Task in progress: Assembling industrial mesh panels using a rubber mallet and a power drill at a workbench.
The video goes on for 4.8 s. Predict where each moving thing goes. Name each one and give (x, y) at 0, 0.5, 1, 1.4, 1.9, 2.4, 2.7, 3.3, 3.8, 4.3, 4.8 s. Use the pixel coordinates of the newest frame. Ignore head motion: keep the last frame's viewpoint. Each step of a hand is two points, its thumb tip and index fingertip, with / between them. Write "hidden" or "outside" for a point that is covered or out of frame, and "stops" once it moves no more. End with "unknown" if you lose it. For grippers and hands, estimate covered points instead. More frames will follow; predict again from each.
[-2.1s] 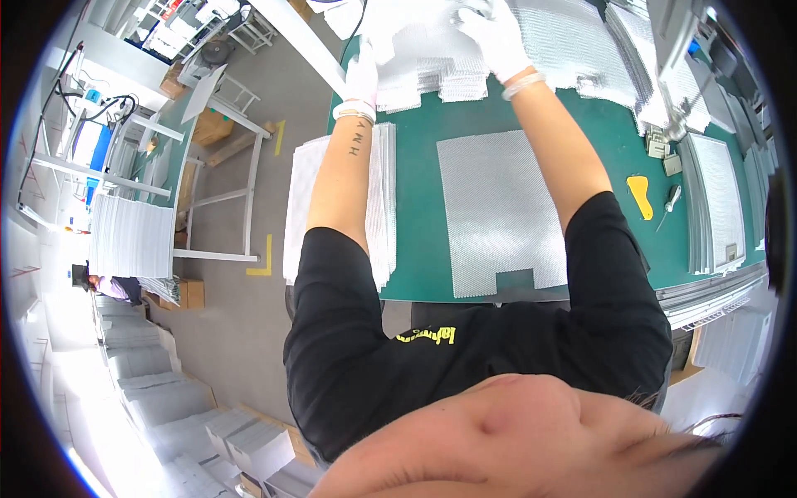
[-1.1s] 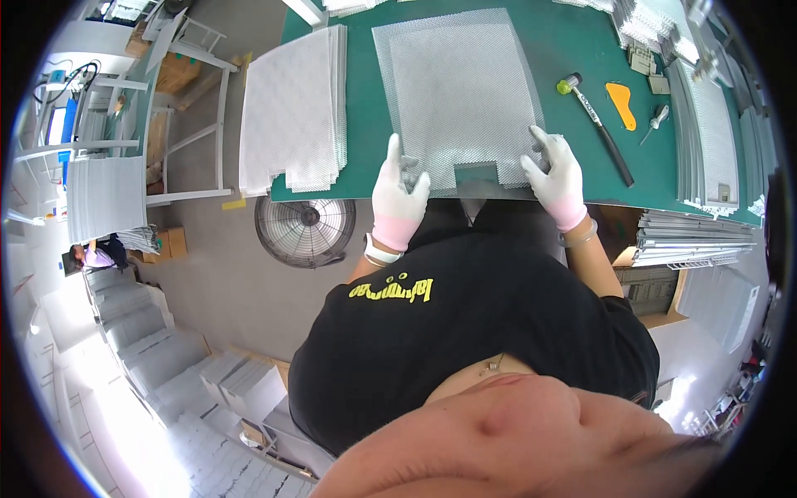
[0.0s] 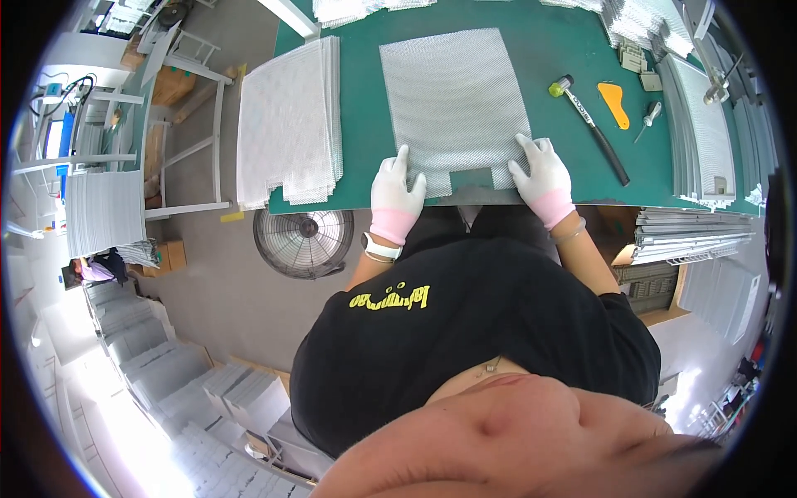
notched metal mesh sheet: hidden hidden outside outside outside (471, 61) (456, 99) (456, 109) stops
notched metal mesh sheet: hidden hidden hidden hidden hidden hidden hidden hidden hidden outside (384, 16)
left hand: (421, 177)/(403, 148) (419, 177)/(410, 146) (419, 166)/(391, 126) outside outside (436, 113)/(392, 71) (436, 146)/(398, 107) (436, 152)/(405, 117) (434, 152)/(405, 116) (309, 2)/(310, 2) (293, 71)/(290, 52)
right hand: (514, 162)/(521, 135) (567, 46)/(573, 31) outside outside outside (563, 117)/(586, 65) (535, 156)/(533, 127) (527, 160)/(526, 138) (528, 152)/(527, 133) (504, 115)/(502, 91) (545, 128)/(539, 108)

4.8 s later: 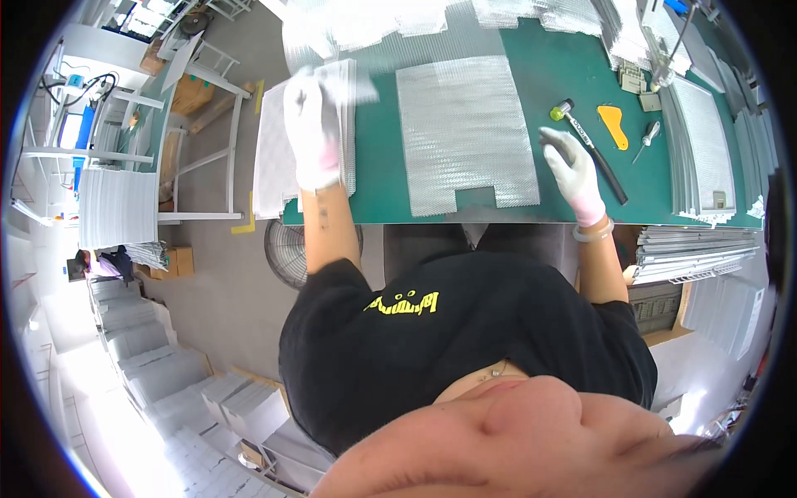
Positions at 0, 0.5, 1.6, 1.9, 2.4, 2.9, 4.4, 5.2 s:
stack of metal mesh sheets: (467, 132) (467, 132) (467, 132) (467, 132) (467, 132) (467, 132) (461, 128) (472, 150)
notched metal mesh sheet: (398, 44) (460, 135) (461, 128) (469, 126) (469, 126) (469, 126) hidden hidden
notched metal mesh sheet: hidden hidden hidden hidden (638, 30) (631, 31) (461, 128) hidden
left hand: (315, 89)/(313, 71) (418, 191)/(398, 166) (424, 176)/(400, 151) (419, 178)/(404, 147) (401, 190)/(379, 154) (468, 176)/(473, 145) (440, 173)/(407, 135) (452, 272)/(454, 260)
right hand: (546, 149)/(541, 131) (525, 169)/(549, 118) (515, 164)/(524, 136) (573, 88)/(580, 82) outside/(644, 3) (624, 45)/(662, 33) (531, 160)/(533, 139) (650, 105)/(645, 91)

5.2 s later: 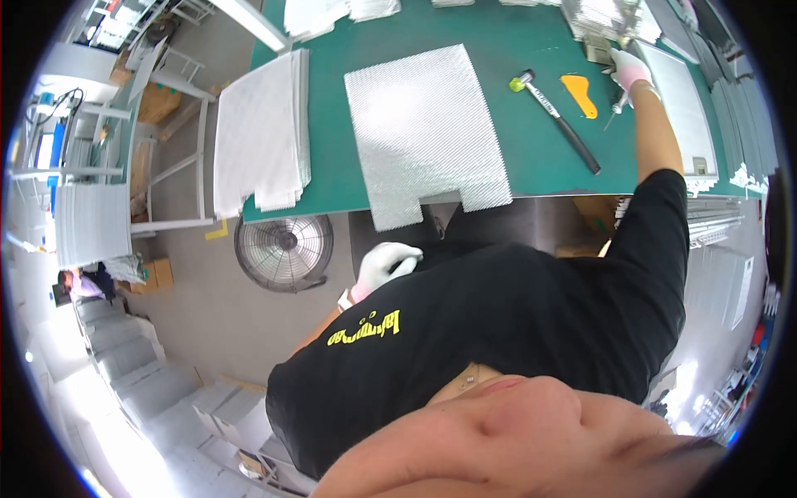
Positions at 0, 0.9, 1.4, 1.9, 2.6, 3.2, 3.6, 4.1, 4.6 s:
stack of metal mesh sheets: (426, 132) (425, 136) (424, 136) (424, 136) (450, 164) (445, 148) (431, 104) stops
gray-green plastic latch plate: (600, 52) (445, 221) (442, 222) (442, 217) (489, 236) (476, 210) (464, 187) (446, 156) (446, 156)
aluminum frame strip: hidden hidden hidden hidden hidden hidden (665, 238) (653, 228) (479, 219)
left hand: (417, 260)/(418, 248) (417, 215)/(423, 217) (434, 217)/(440, 224) (433, 231)/(443, 228) (492, 218)/(506, 183) (466, 188)/(484, 159) (461, 186)/(475, 157) (494, 252)/(506, 232) (225, 200)/(260, 157)
right hand: (616, 73)/(610, 60) (451, 216)/(440, 219) (465, 205)/(456, 210) (466, 209)/(460, 211) (509, 217)/(496, 215) (465, 227)/(462, 222) (625, 237)/(630, 248) (589, 225)/(583, 225) (668, 241)/(665, 235)

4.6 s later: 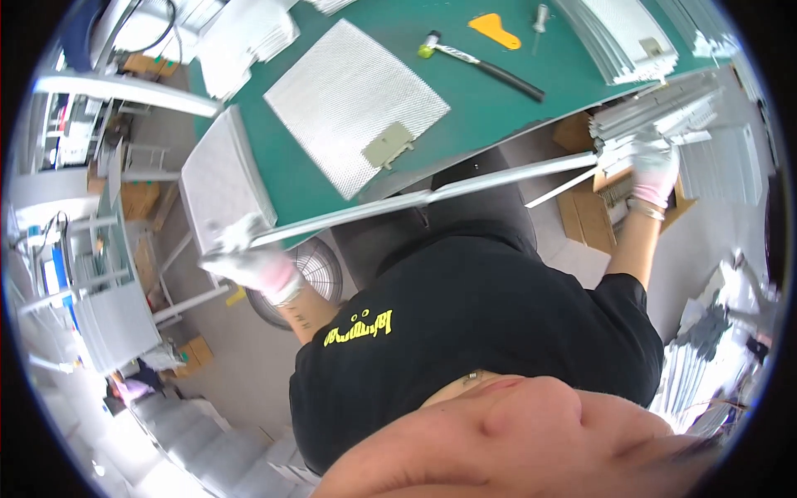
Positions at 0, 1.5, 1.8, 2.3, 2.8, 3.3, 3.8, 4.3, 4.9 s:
stack of metal mesh sheets: (355, 106) (330, 106) (334, 98) (341, 95) (328, 101) (299, 92) (166, 87) outside (244, 30)
gray-green plastic latch plate: (387, 146) (356, 144) (354, 136) (363, 135) (359, 142) (364, 185) (247, 183) (276, 84) (308, 115)
aluminum frame strip: (430, 195) (455, 158) (458, 153) (476, 156) (472, 161) (488, 201) (362, 259) (354, 185) (358, 176)
left hand: (204, 261)/(220, 213) (410, 109)/(415, 100) (411, 98)/(414, 90) (429, 127)/(429, 113) (306, 170)/(304, 149) (302, 231)/(273, 202) (198, 252)/(168, 230) (215, 147)/(211, 149) (260, 153)/(250, 138)
right hand: (657, 142)/(652, 138) (456, 165)/(445, 133) (456, 159)/(446, 129) (413, 92)/(410, 89) (414, 93)/(425, 96) (450, 112)/(451, 113) (372, 69)/(352, 21) (396, 14)/(418, 23) (396, 33)/(389, 24)

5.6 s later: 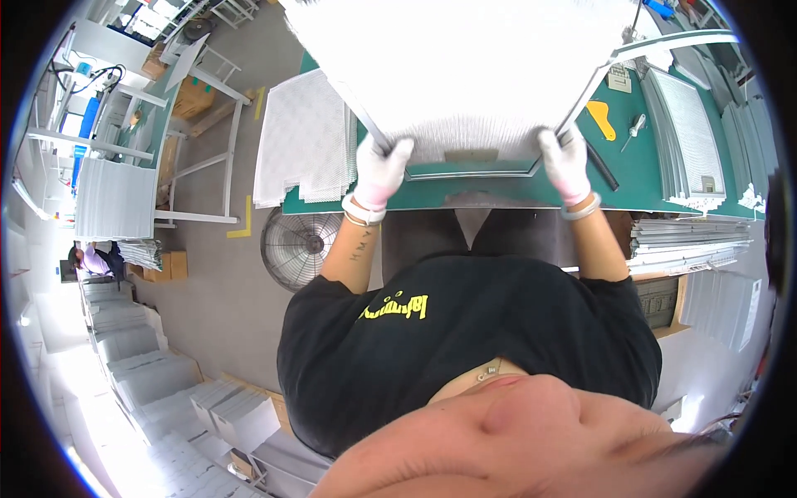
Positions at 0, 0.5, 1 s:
stack of metal mesh sheets: (463, 75) (477, 136) (473, 127)
gray-green plastic latch plate: (471, 156) (470, 163) (470, 174)
left hand: (406, 137)/(402, 126) (429, 182)/(429, 155) (378, 140)/(377, 120)
right hand: (539, 129)/(538, 112) (516, 170)/(516, 145) (593, 103)/(582, 84)

